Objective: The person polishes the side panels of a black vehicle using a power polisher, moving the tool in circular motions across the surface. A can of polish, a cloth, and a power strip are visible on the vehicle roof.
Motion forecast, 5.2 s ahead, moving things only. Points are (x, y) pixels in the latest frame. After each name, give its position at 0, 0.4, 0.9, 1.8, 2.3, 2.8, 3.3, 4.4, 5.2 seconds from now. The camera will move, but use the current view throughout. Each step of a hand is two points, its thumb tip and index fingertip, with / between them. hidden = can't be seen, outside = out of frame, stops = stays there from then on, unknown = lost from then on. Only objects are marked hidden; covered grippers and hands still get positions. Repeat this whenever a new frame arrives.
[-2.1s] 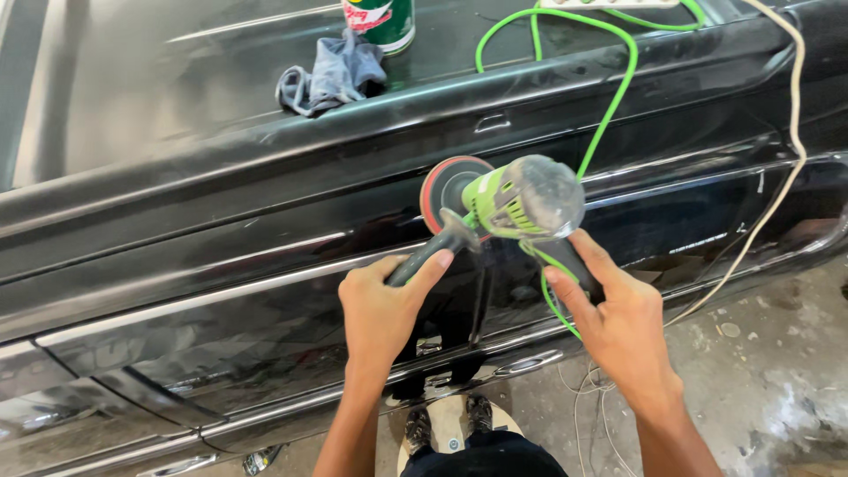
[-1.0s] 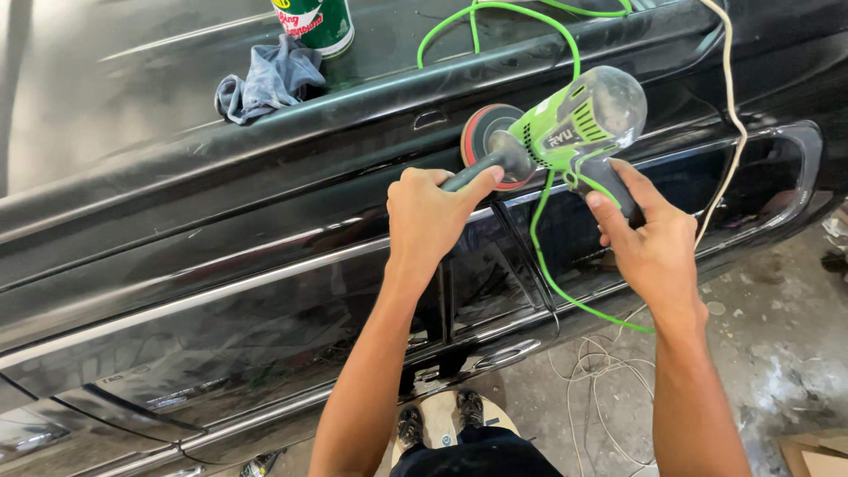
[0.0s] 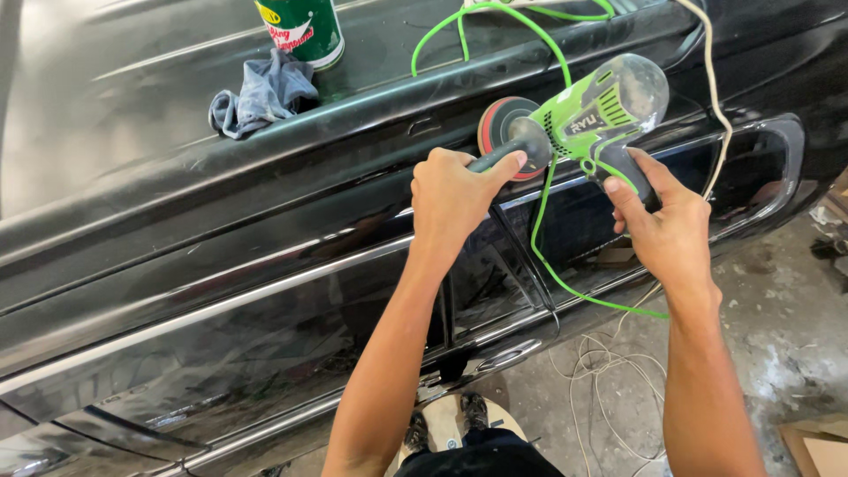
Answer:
green power polisher: (574, 121) (534, 136) (572, 157) (514, 252) (362, 297) (289, 318) (448, 294) (185, 377) (278, 323)
left hand: (521, 160)/(484, 194) (480, 179)/(448, 215) (514, 197)/(478, 224) (454, 293)/(430, 289) (308, 357)/(291, 352) (247, 382)/(233, 382) (379, 344)/(360, 338) (157, 436)/(153, 437) (234, 389)/(228, 397)
right hand: (608, 182)/(624, 153) (570, 196)/(585, 164) (600, 222)/(620, 191) (536, 309)/(557, 283) (406, 353)/(415, 327) (349, 370)/(348, 326) (475, 350)/(487, 340) (231, 421)/(215, 375) (328, 378)/(330, 329)

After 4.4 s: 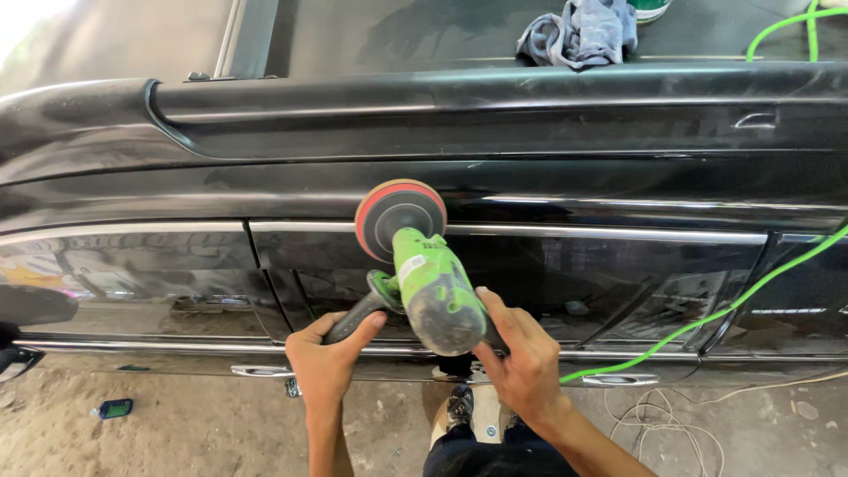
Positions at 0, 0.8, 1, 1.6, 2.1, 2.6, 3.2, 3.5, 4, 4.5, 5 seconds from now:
green power polisher: (427, 274) (558, 262) (613, 264) (695, 279) (556, 255) (748, 230) (688, 185) (720, 180) (782, 181) (822, 186) outside
left hand: (377, 316)/(361, 314) (493, 307)/(466, 310) (548, 307)/(516, 311) (633, 309)/(590, 308) (495, 300)/(469, 303) (670, 279)/(639, 265) (621, 261)/(600, 237) (651, 256)/(624, 231) (704, 254)/(676, 228) (746, 255)/(712, 229) (783, 253)/(747, 228)
right hand: (469, 335)/(486, 287) (601, 339)/(630, 291) (652, 345)/(682, 304) (698, 352)/(715, 339) (617, 332)/(647, 283) (789, 310)/(832, 264) (768, 252)/(794, 194) (794, 251)/(823, 197) outside outside outside

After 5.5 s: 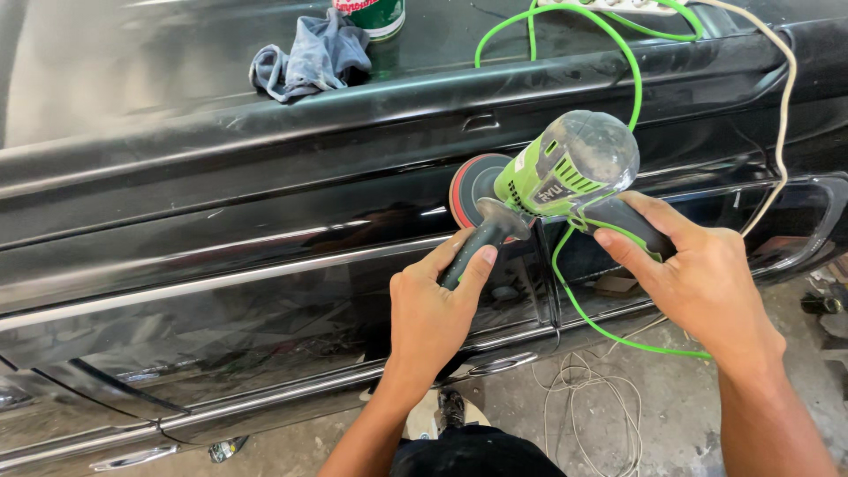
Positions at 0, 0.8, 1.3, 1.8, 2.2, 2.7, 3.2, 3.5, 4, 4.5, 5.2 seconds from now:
green power polisher: (545, 178) (590, 174) (537, 236) (373, 296) (317, 325) (485, 304) (542, 285) (460, 296) (367, 304) (314, 321) (257, 338)
left hand: (491, 251)/(477, 227) (530, 238)/(519, 216) (474, 284)/(457, 267) (327, 346)/(311, 340) (282, 378)/(265, 381) (434, 346)/(407, 346) (480, 319)/(449, 307) (392, 332)/(369, 329) (299, 352)/(286, 351) (261, 365)/(249, 367) (220, 378)/(215, 382)
right hand: (604, 238)/(627, 196) (644, 240)/(668, 203) (565, 300)/(585, 275) (422, 348)/(429, 301) (370, 374)/(377, 319) (518, 356)/(523, 332) (552, 336)/(550, 326) (482, 344)/(483, 326) (409, 353)/(408, 336) (349, 363)/(349, 320) (283, 388)/(289, 332)

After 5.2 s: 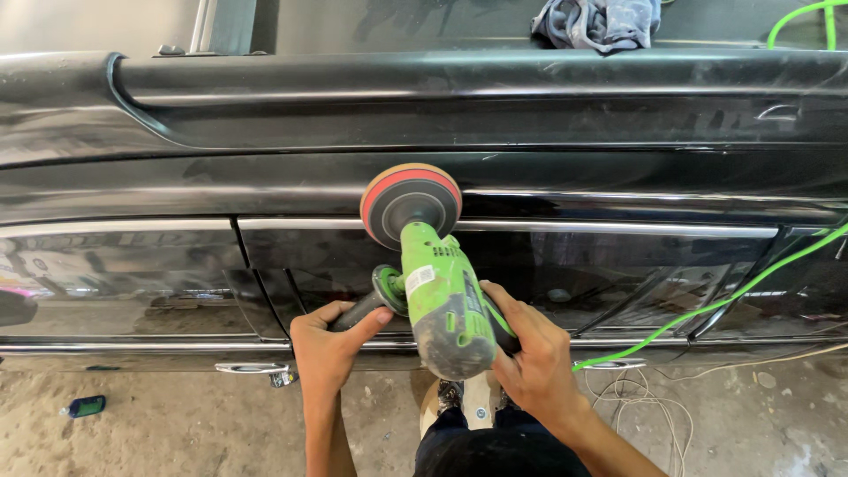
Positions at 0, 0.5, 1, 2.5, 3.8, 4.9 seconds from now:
green power polisher: (436, 281) (357, 267) (439, 254) (659, 246) (827, 250) (586, 203)
left hand: (384, 311)/(368, 313) (317, 306)/(316, 327) (384, 297)/(375, 329) (593, 276)/(553, 301) (774, 274)/(701, 284) (533, 279)/(509, 268)
right hand: (472, 337)/(489, 282) (415, 326)/(426, 271) (490, 314)/(498, 269) (708, 315)/(709, 281) (835, 318)/(822, 326) (650, 251)/(679, 224)

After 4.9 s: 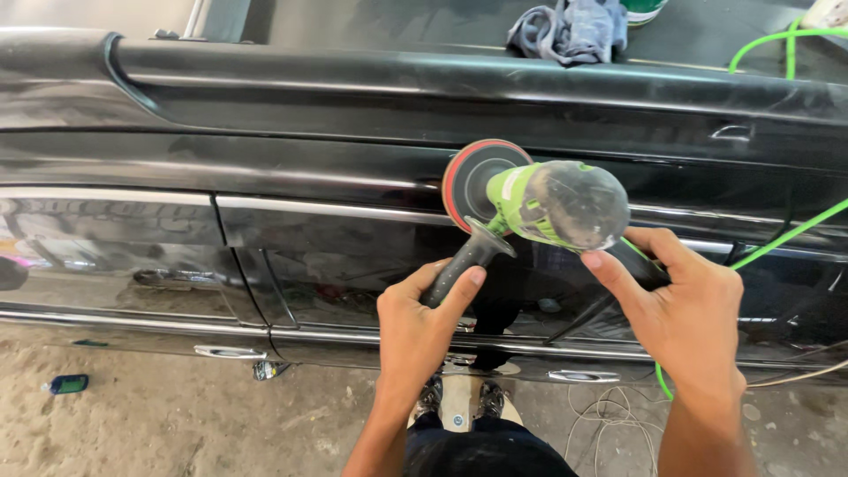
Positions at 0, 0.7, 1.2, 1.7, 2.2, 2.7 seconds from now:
green power polisher: (535, 204) (477, 226) (604, 225) (724, 239) (718, 268) (560, 286)
left hand: (479, 273)/(464, 262) (426, 294)/(413, 286) (539, 283)/(517, 277) (654, 284)/(622, 274) (649, 299)/(621, 280) (489, 326)/(480, 303)
right hand: (590, 253)/(621, 230) (532, 280)/(557, 253) (654, 285)/(684, 267) (760, 306)/(779, 298) (725, 328)/(748, 315) (587, 363)/(593, 288)

